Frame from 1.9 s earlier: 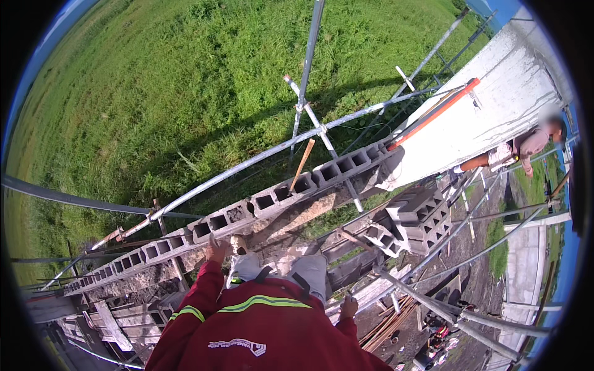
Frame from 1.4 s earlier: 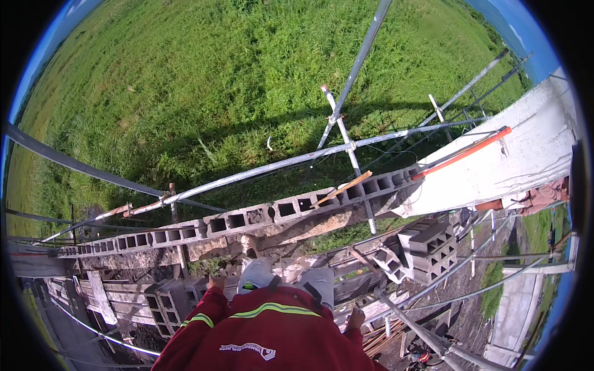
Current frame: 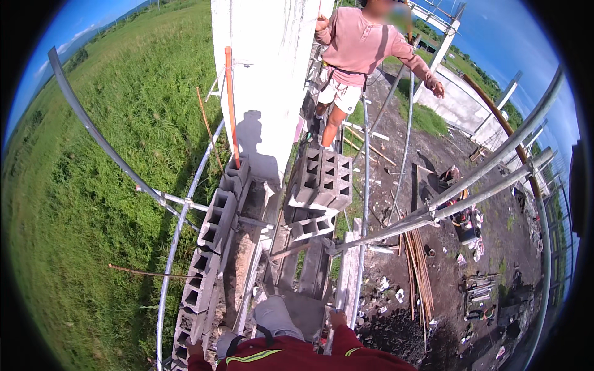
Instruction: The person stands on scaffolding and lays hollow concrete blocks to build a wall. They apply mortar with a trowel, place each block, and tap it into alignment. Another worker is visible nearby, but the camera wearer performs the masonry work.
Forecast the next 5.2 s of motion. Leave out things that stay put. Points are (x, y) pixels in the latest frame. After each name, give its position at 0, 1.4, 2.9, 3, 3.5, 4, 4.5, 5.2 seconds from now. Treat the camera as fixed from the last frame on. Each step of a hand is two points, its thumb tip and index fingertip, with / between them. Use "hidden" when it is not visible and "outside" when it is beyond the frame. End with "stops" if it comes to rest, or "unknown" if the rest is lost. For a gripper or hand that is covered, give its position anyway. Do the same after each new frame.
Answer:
blue-handled masonry trowel: hidden hidden (329, 289) (320, 288) (274, 249) (291, 238) (324, 239) (306, 210)
left hand: (200, 337)/(186, 334) (200, 342)/(191, 341) (203, 327)/(191, 327) (197, 315)/(185, 314) (180, 310)/(178, 310) (192, 313)/(191, 313) (214, 289)/(209, 289) (216, 243)/(206, 242)
right hand: (329, 309)/(334, 312) (321, 314)/(327, 316) (327, 296)/(329, 300) (320, 294)/(321, 299) (275, 265)/(275, 270) (290, 255)/(289, 260) (331, 235)/(331, 240) (310, 224)/(310, 226)

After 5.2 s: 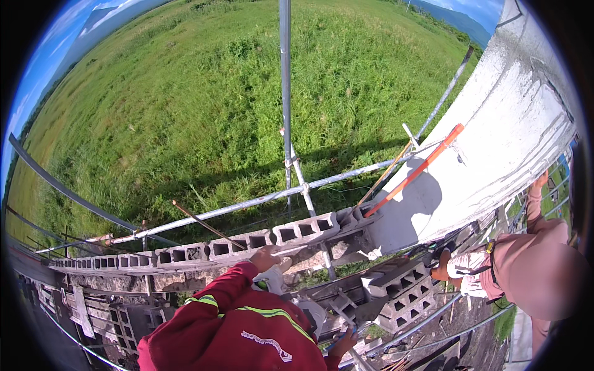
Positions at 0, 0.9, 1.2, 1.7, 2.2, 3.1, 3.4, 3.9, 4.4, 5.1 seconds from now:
blue-handled masonry trowel: (363, 315) (362, 244) (353, 252) (351, 239) (347, 234) (360, 175) (362, 153) (346, 155) (342, 167) (328, 179)
left hand: (282, 260)/(278, 247) (282, 218)/(278, 223) (281, 191)/(280, 195) (282, 166)/(277, 163) (270, 158)/(264, 157) (251, 230)/(242, 229) unknown
right hand: (352, 327)/(350, 327) (359, 268)/(369, 272) (352, 274)/(361, 277) (351, 261)/(359, 264) (346, 254)/(355, 258) (353, 198)/(360, 203) (356, 176)/(362, 177) (348, 175)/(352, 177) (350, 185)/(356, 186) (343, 194)/(347, 187)

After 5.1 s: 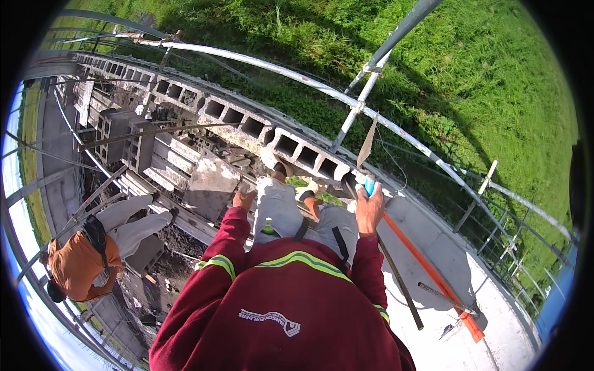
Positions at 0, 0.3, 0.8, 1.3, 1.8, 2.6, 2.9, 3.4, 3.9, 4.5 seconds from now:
blue-handled masonry trowel: (366, 151) (350, 139) (317, 127) (293, 127) (311, 135) (330, 137) (363, 153) (360, 158) (372, 172) (365, 169)
right hand: (359, 187)/(373, 182) (347, 170)/(359, 168) (329, 133)/(335, 133) (302, 129)/(308, 128) (321, 131)/(322, 134) (334, 132)/(340, 132) (367, 151)/(372, 150) (361, 157)/(366, 155) (377, 169)/(378, 169) (370, 164)/(371, 166)

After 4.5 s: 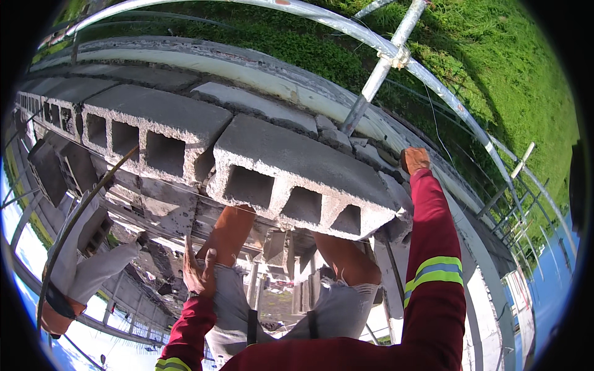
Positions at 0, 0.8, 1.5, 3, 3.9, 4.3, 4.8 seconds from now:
blue-handled masonry trowel: (397, 160) (398, 156) (415, 180) (418, 333) (425, 323) (75, 357) hidden
right hand: (406, 154)/(407, 155) (408, 160)/(412, 162) (401, 231)/(407, 233) (413, 350)/(429, 337) (417, 344)/(443, 333) unknown

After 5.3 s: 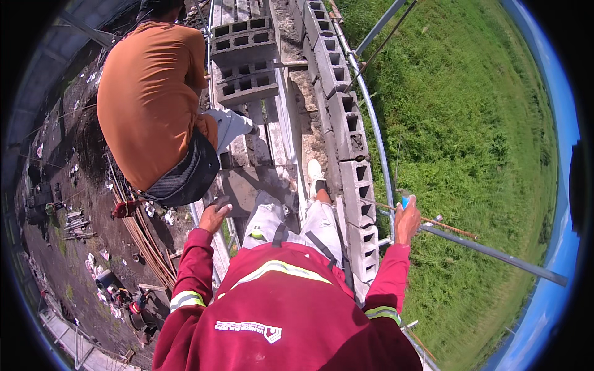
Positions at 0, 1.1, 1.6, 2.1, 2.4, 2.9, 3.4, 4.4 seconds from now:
blue-handled masonry trowel: (397, 178) (358, 95) (327, 89) (302, 35) outside outside outside outside
left hand: (228, 211)/(224, 205) (118, 147)/(116, 148) (118, 190)/(118, 176) (95, 125)/(95, 122) (103, 69)/(100, 84) (135, 43)/(124, 62) outside (245, 1)/(240, 7)
right hand: (401, 204)/(411, 196) (378, 110)/(379, 104) (353, 97)/(354, 92) (324, 41)/(326, 36) (345, 7)/(352, 6) outside outside outside/(448, 0)

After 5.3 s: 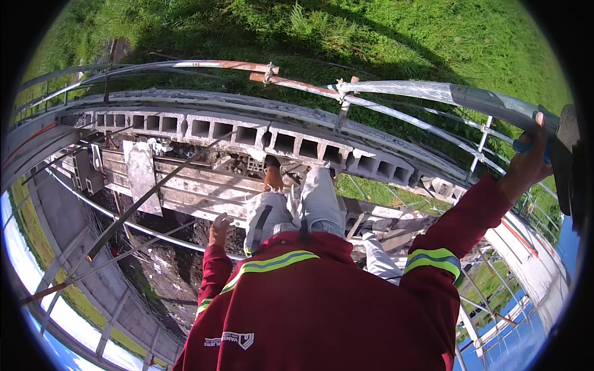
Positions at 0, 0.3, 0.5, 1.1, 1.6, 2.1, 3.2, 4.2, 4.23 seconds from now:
blue-handled masonry trowel: (562, 158) (567, 170) (566, 176) (520, 170) (367, 138) (353, 139) (337, 139) (254, 116) (253, 115)
left hand: (227, 219)/(225, 213) (210, 201)/(211, 197) (217, 201)/(218, 198) (231, 181)/(208, 175) (186, 159)/(187, 152) (164, 182)/(166, 177) (176, 171)/(178, 167) (196, 154)/(201, 150) (196, 154)/(202, 150)
right hand: (536, 118)/(537, 119) (543, 122)/(547, 128) (543, 126)/(546, 127) (478, 141)/(486, 139) (381, 151)/(384, 147) (365, 138)/(366, 139) (359, 139)/(360, 138) (276, 115)/(277, 115) (274, 114)/(275, 114)

